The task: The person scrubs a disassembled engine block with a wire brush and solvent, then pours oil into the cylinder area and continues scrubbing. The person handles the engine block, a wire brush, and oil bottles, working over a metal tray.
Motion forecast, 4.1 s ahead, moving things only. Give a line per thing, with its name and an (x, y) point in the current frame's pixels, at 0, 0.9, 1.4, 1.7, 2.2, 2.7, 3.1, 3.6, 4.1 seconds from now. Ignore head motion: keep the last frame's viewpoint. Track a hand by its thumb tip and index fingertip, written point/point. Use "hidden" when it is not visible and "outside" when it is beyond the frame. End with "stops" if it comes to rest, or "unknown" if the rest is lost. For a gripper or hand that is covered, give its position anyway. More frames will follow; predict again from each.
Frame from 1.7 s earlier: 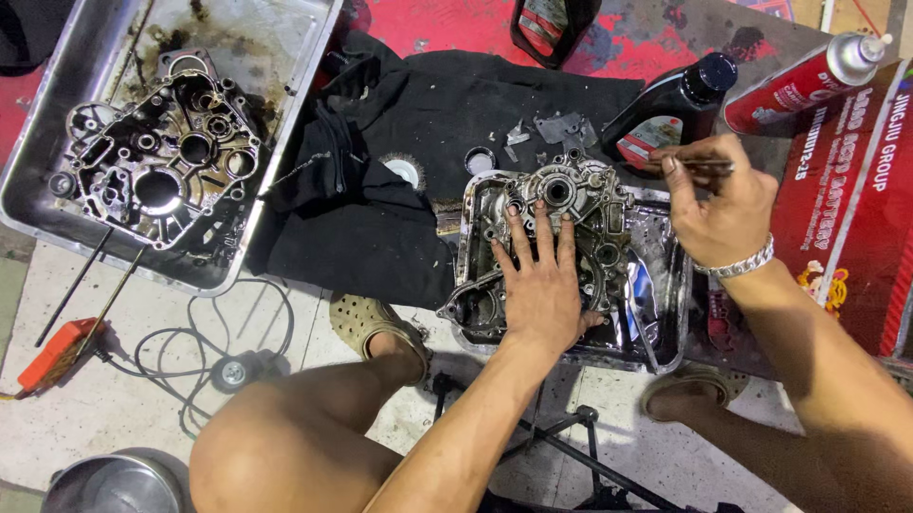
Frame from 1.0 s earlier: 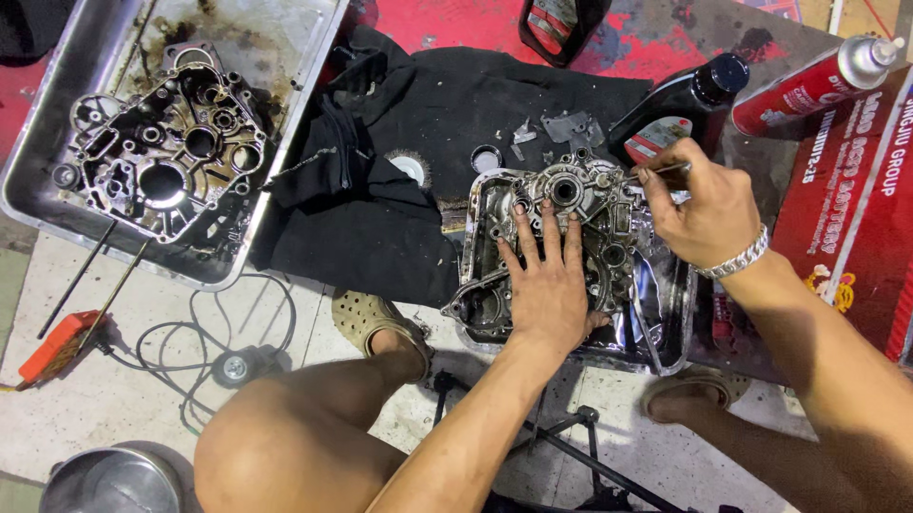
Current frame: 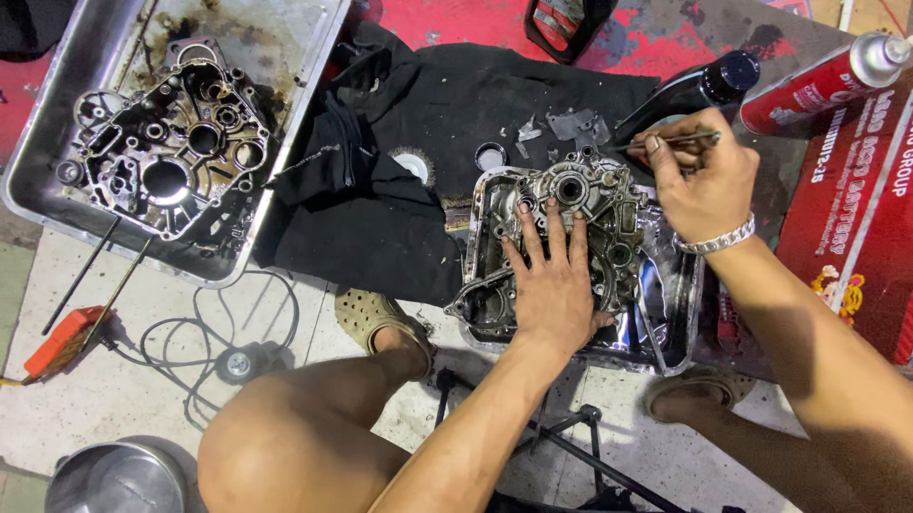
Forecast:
thin metal scraping pick: (662, 143) (699, 236) (684, 315) (689, 298) (695, 268) (699, 310) (704, 312) (698, 288) (697, 278)
right hand: (656, 135)/(667, 141) (689, 233)/(703, 232) (671, 308)/(683, 311) (689, 295)/(700, 303) (691, 267)/(703, 268) (695, 306)/(709, 319) (702, 306)/(710, 315) (702, 281)/(714, 285) (694, 270)/(706, 274)

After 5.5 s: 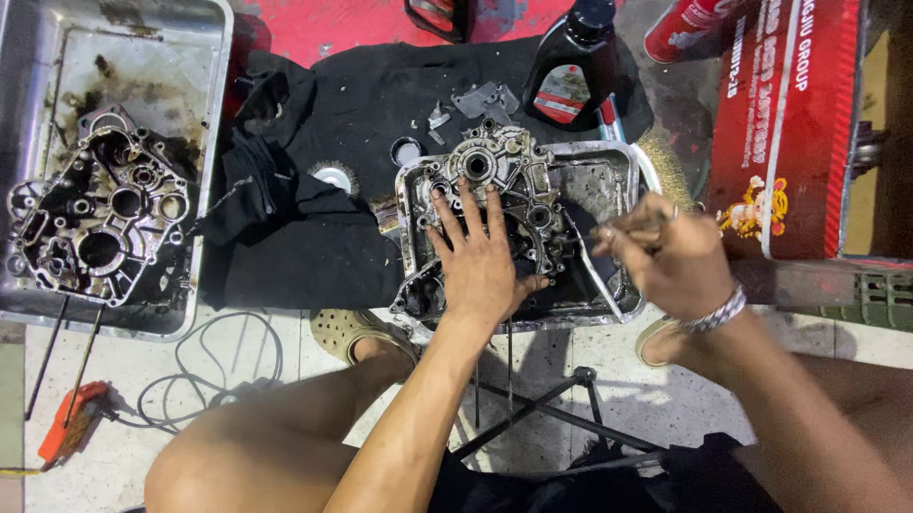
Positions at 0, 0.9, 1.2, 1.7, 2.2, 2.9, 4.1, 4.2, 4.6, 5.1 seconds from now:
engine crankcase half with bearing and long studs: (485, 224) (495, 217) (495, 215) (495, 214) (497, 215) (494, 216) (495, 208) (496, 209) (492, 207) (484, 208)
thin metal scraping pick: (636, 234) (676, 201) hidden hidden hidden hidden hidden hidden hidden hidden
white toothbrush: (598, 274) (598, 274) (594, 239) (607, 329) (597, 326) (594, 296) (592, 277) (592, 275) (593, 262) (594, 245)
left hand: (545, 286)/(485, 188) (547, 282)/(489, 183) (547, 280)/(489, 180) (549, 278)/(492, 176) (548, 276)/(492, 175) (549, 274)/(491, 178) (550, 263)/(490, 168) (549, 260)/(486, 169) stops
right hand: (612, 218)/(623, 220) (660, 224)/(677, 210) (597, 258)/(613, 249) (584, 340)/(594, 308) (577, 334)/(584, 304) (572, 301)/(580, 274) (568, 282)/(576, 257) (567, 280)/(574, 256) (571, 271)/(580, 241) (572, 253)/(579, 227)

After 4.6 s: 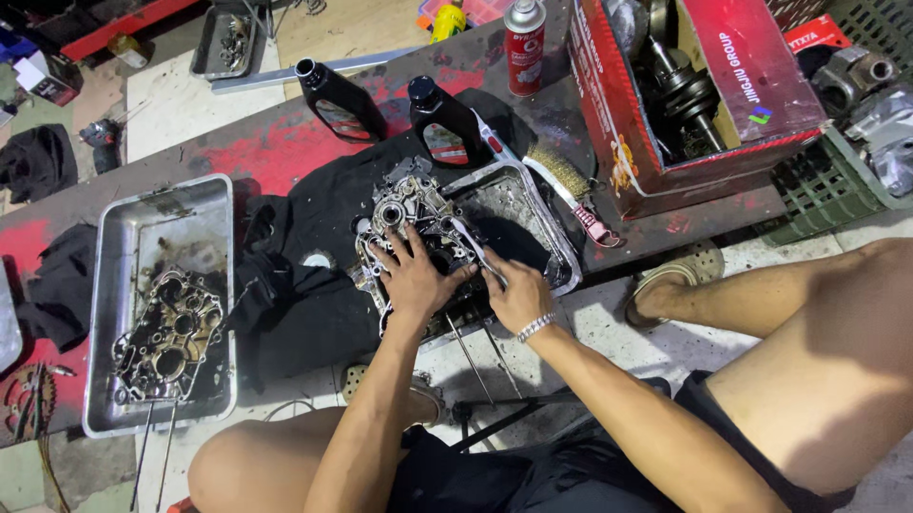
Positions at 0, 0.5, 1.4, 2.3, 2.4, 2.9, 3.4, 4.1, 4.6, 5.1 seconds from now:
white toothbrush: (478, 252) (473, 240) (476, 241) (497, 309) (495, 298) (499, 295) (494, 277) (494, 278) (500, 265) (499, 275)
left hand: (474, 272)/(403, 225) (473, 273)/(403, 224) (471, 272)/(399, 223) (469, 285)/(397, 223) (471, 282)/(394, 227) (469, 299)/(403, 231) stops
right hand: (489, 272)/(488, 249) (483, 259)/(484, 239) (488, 262)/(488, 240) (506, 325)/(507, 305) (504, 327)/(506, 303) (507, 325)/(509, 302) (499, 309)/(502, 284) (496, 308)/(500, 292) (496, 287)/(498, 278) (488, 300)/(488, 304)

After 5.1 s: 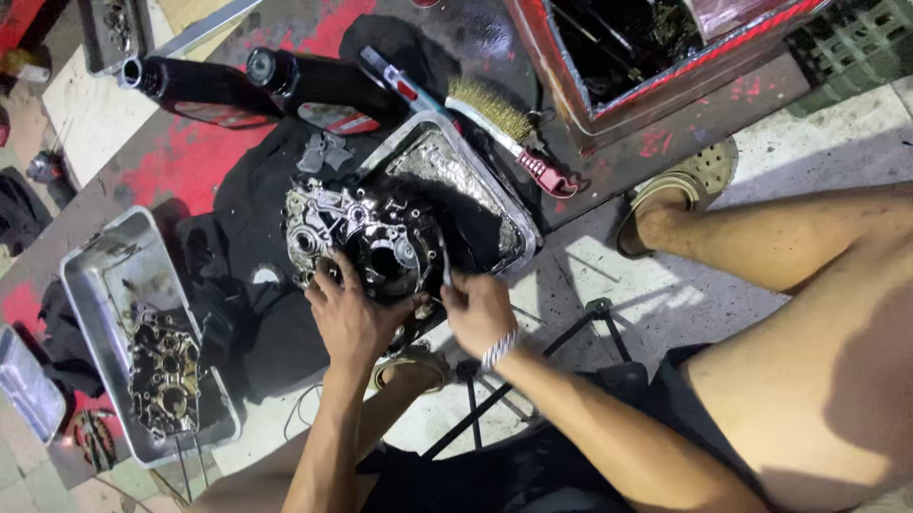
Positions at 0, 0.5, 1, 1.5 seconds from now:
white toothbrush: (447, 265) (449, 263) (437, 263) (455, 248)
left hand: (421, 300)/(328, 250) (421, 303)/(328, 255) (420, 301)/(324, 254) (367, 237)/(381, 183)
right hand: (447, 291)/(451, 292) (445, 283)/(449, 283) (439, 288)/(440, 283) (455, 266)/(459, 256)

